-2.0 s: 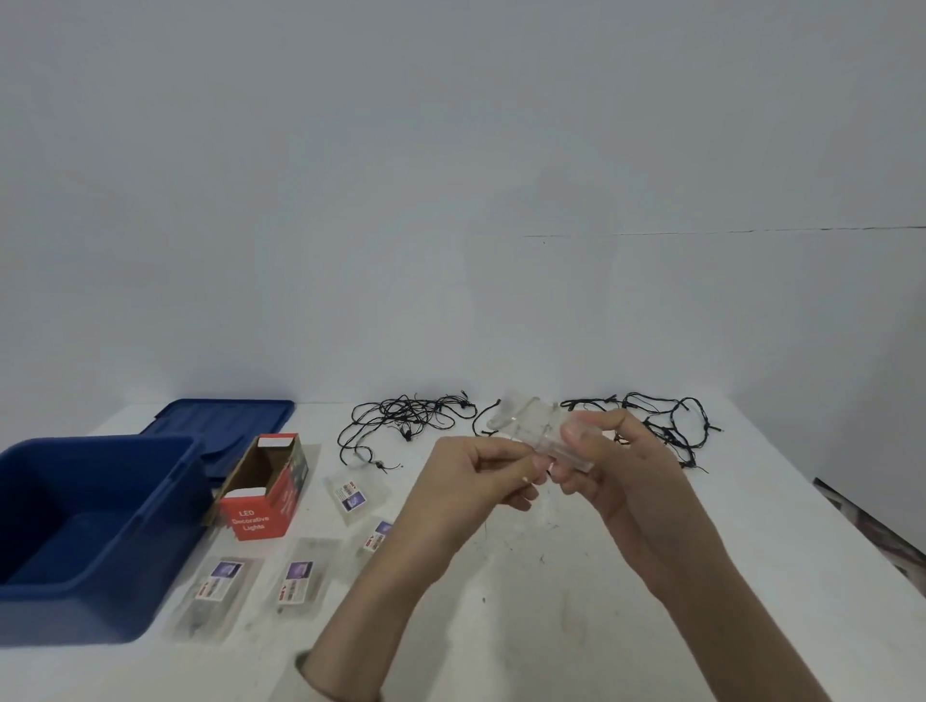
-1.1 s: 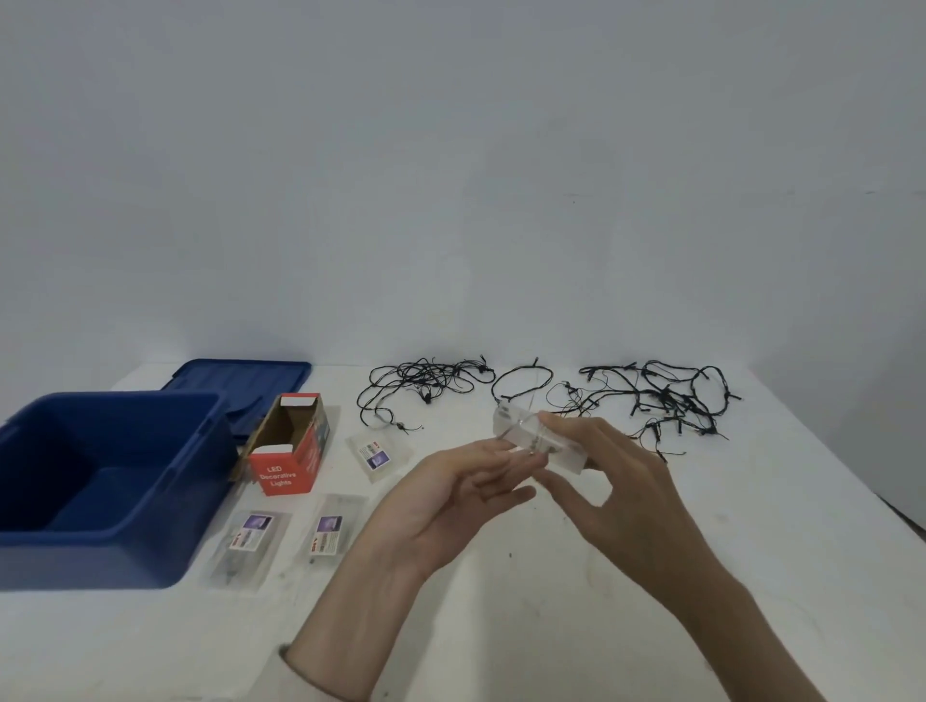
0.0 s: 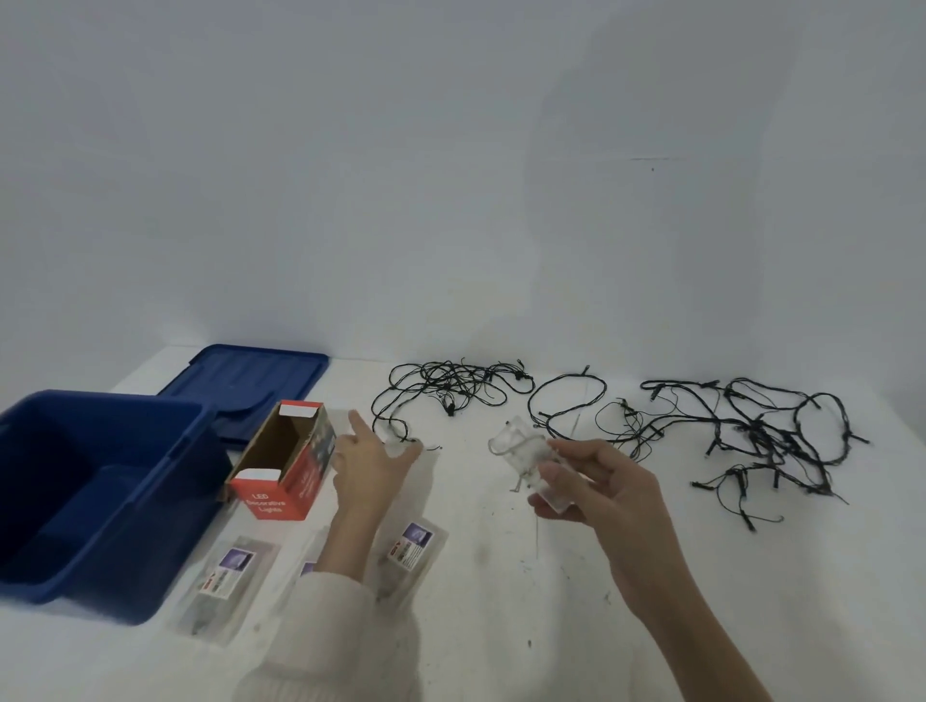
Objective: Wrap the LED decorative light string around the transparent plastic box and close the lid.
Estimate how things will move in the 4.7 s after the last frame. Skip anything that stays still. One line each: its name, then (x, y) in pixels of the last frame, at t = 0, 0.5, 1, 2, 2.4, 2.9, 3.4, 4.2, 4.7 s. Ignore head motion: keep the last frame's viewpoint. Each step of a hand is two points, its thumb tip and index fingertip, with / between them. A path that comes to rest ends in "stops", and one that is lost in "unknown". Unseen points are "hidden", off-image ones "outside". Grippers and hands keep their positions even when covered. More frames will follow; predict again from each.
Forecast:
small clear battery box wrapped with thin light wire: (532, 463) (543, 420) (606, 387) (620, 397) (631, 396) hidden hidden hidden hidden
clear plastic case with purple label: (425, 463) (477, 417) (593, 395) (628, 374) (652, 371) (652, 365) (649, 383) (619, 436) (440, 439)
left hand: (415, 445)/(348, 409) (503, 412)/(473, 404) (568, 345)/(537, 326) (600, 341)/(606, 341) (620, 336)/(608, 348) (596, 332)/(594, 336) (625, 377)/(589, 350) (596, 472)/(603, 382) (445, 457)/(429, 399)
right hand: (545, 470)/(547, 455) (565, 425)/(549, 412) (624, 393)/(630, 382) (654, 383)/(639, 356) (677, 387)/(668, 361) (663, 417)/(636, 336) (582, 444)/(634, 336) (609, 476)/(616, 370) (534, 495)/(524, 403)

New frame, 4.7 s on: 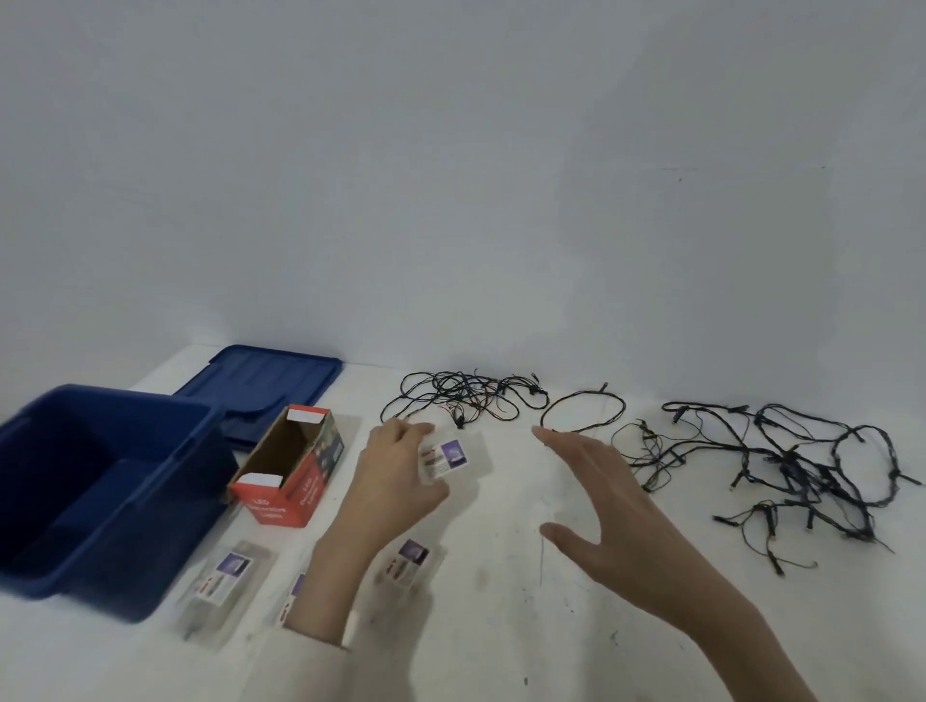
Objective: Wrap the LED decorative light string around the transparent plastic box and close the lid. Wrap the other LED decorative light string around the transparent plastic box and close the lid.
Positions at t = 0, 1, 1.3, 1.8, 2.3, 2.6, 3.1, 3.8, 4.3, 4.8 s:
clear plastic case with purple label: (440, 457) hidden hidden hidden hidden hidden hidden (383, 499) stops
black knotted light string: (463, 395) (463, 395) (461, 380) (537, 335) (872, 196) hidden outside hidden (727, 244) (815, 384)
left hand: (448, 473)/(435, 413) (445, 451)/(429, 411) (460, 435)/(445, 394) (559, 337)/(505, 241) (650, 153)/(650, 179) (605, 157)/(625, 184) outside outside outside/(837, 12) outside
right hand: (536, 524)/(528, 425) (459, 442)/(449, 425) (487, 417)/(468, 407) (542, 306)/(512, 274) (829, 54)/outside outside outside outside outside outside/(859, 9)

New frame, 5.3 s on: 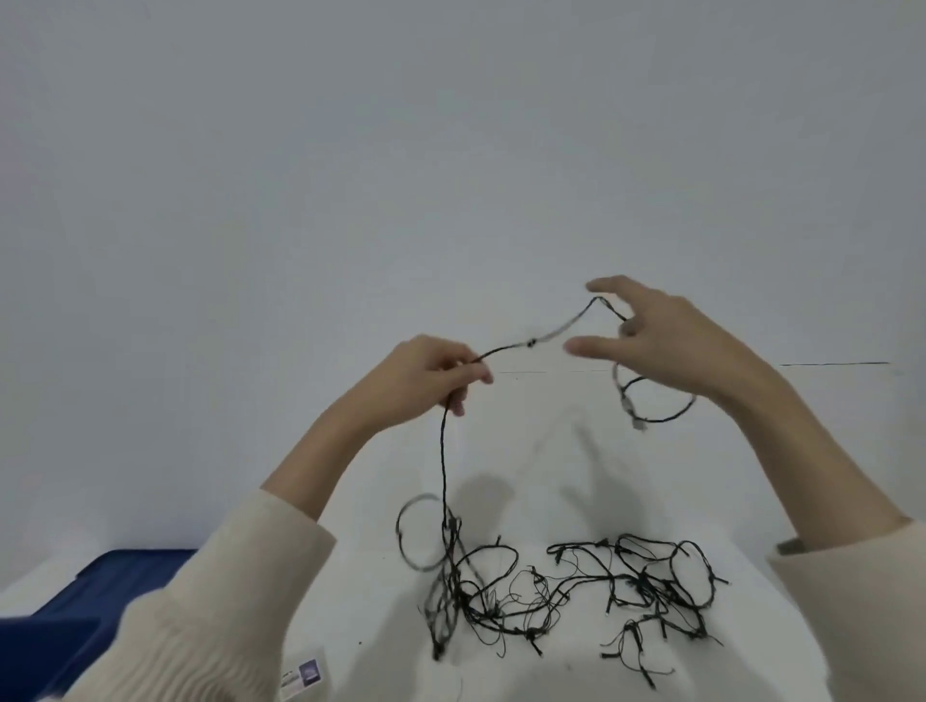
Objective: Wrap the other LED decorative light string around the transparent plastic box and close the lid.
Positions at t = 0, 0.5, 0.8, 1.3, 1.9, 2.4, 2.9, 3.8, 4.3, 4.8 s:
black knotted light string: (446, 492) (487, 471) (475, 478) (527, 456) (503, 485) (506, 481) (582, 450) (587, 470) (605, 468) (602, 463)
left hand: (484, 367)/(490, 386) (462, 413)/(466, 430) (518, 341)/(523, 352) (468, 439)/(471, 453) (492, 380)/(489, 394) (514, 365)/(511, 384) (461, 412)/(473, 431) (480, 396)/(483, 418) (447, 363)/(450, 386) (484, 378)/(483, 398)
right hand: (560, 338)/(569, 300) (593, 304)/(596, 333) (500, 355)/(501, 344) (586, 285)/(583, 310) (529, 333)/(540, 361) (502, 374)/(509, 388) (633, 304)/(631, 335) (556, 403)/(558, 380) (626, 326)/(630, 338) (612, 312)/(601, 326)

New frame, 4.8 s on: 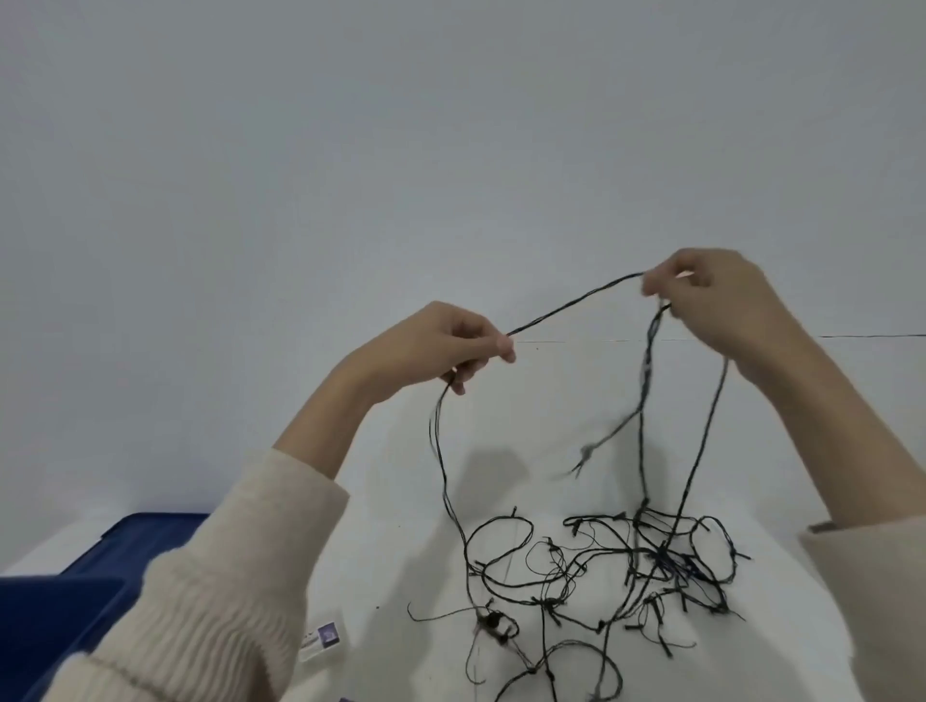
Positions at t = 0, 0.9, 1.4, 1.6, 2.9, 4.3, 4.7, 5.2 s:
black knotted light string: (637, 434) (620, 435) (623, 444) (575, 457) (522, 478) (524, 333) (508, 360) (453, 355)
left hand: (510, 343)/(508, 365) (553, 319)/(552, 336) (525, 346)/(529, 368) (539, 342)/(530, 360) (535, 368)/(527, 402) (491, 276)/(503, 303) (575, 242)/(566, 232) (490, 286)/(478, 303)
right hand: (652, 272)/(639, 288) (558, 334)/(553, 303) (555, 352)/(554, 298) (540, 359)/(568, 387) (503, 420)/(501, 364) (532, 99)/(528, 144) (486, 67)/(476, 131) (692, 220)/(681, 211)

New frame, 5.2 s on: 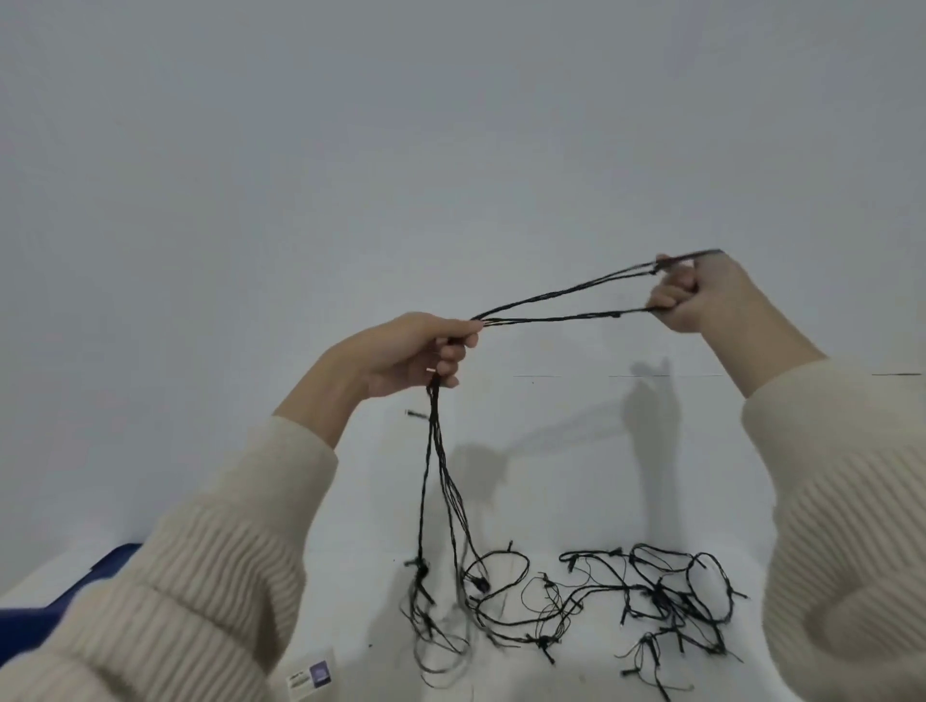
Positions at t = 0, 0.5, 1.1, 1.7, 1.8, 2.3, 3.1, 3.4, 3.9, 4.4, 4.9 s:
black knotted light string: (451, 391) (460, 376) (506, 414) (503, 451) (486, 463) (488, 502) (453, 536) (427, 539) (235, 572) (245, 544) (515, 625)
red cardboard LED lights box: hidden hidden hidden (221, 634) (221, 634) (221, 634) (221, 634) (221, 634) (221, 634) (269, 568) (494, 689)
left hand: (486, 328)/(475, 343) (470, 290)/(464, 307) (480, 235)/(487, 255) (432, 397)/(424, 408) (480, 383)/(452, 364) (501, 452)/(507, 447) (476, 533)/(456, 555) (427, 499)/(435, 508) (225, 511)/(211, 536) (239, 486)/(225, 515) (532, 603)/(521, 637)
right hand: (675, 266)/(665, 259) (574, 513)/(552, 476) (470, 385)/(446, 390) (494, 400)/(489, 397) (474, 413)/(473, 409) (467, 446)/(475, 458) (482, 498)/(473, 501) (422, 528)/(417, 547) (264, 619)/(241, 614) (304, 568)/(295, 570) outside

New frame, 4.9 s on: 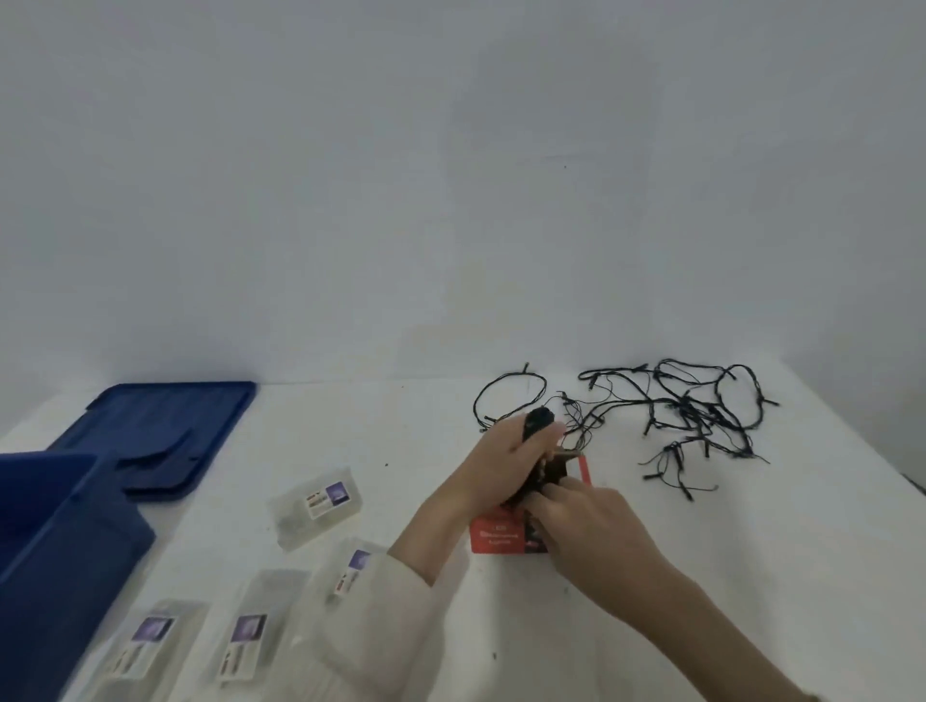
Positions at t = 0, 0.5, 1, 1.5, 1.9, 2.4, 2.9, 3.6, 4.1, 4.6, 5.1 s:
black knotted light string: (541, 446) (540, 508) (497, 524) (528, 498) (531, 507) (506, 462) (389, 411) (449, 428) stops
red cardboard LED lights box: (524, 510) (518, 508) (511, 506) (513, 508) (524, 517) (495, 475) (420, 433) (450, 440) stops
black light string with protruding bulbs: (648, 412) (648, 412) (648, 412) (648, 412) (648, 412) (648, 412) (633, 420) (687, 356) (707, 398) (680, 322) (655, 301)
left hand: (562, 425)/(549, 458) (529, 520)/(524, 528) (495, 481)/(506, 491) (549, 533)/(516, 547) (534, 475)/(543, 477) (503, 487)/(503, 422) (464, 443)/(467, 373) (569, 196)/(592, 218) (722, 114)/(703, 145) outside (738, 21)/(749, 26)
right hand: (549, 577)/(536, 547) (540, 501)/(535, 495) (524, 502)/(517, 496) (546, 464)/(514, 478) (565, 474)/(526, 465) (588, 429)/(561, 416) (583, 453)/(574, 440) (892, 51)/(890, 62) outside outside outside

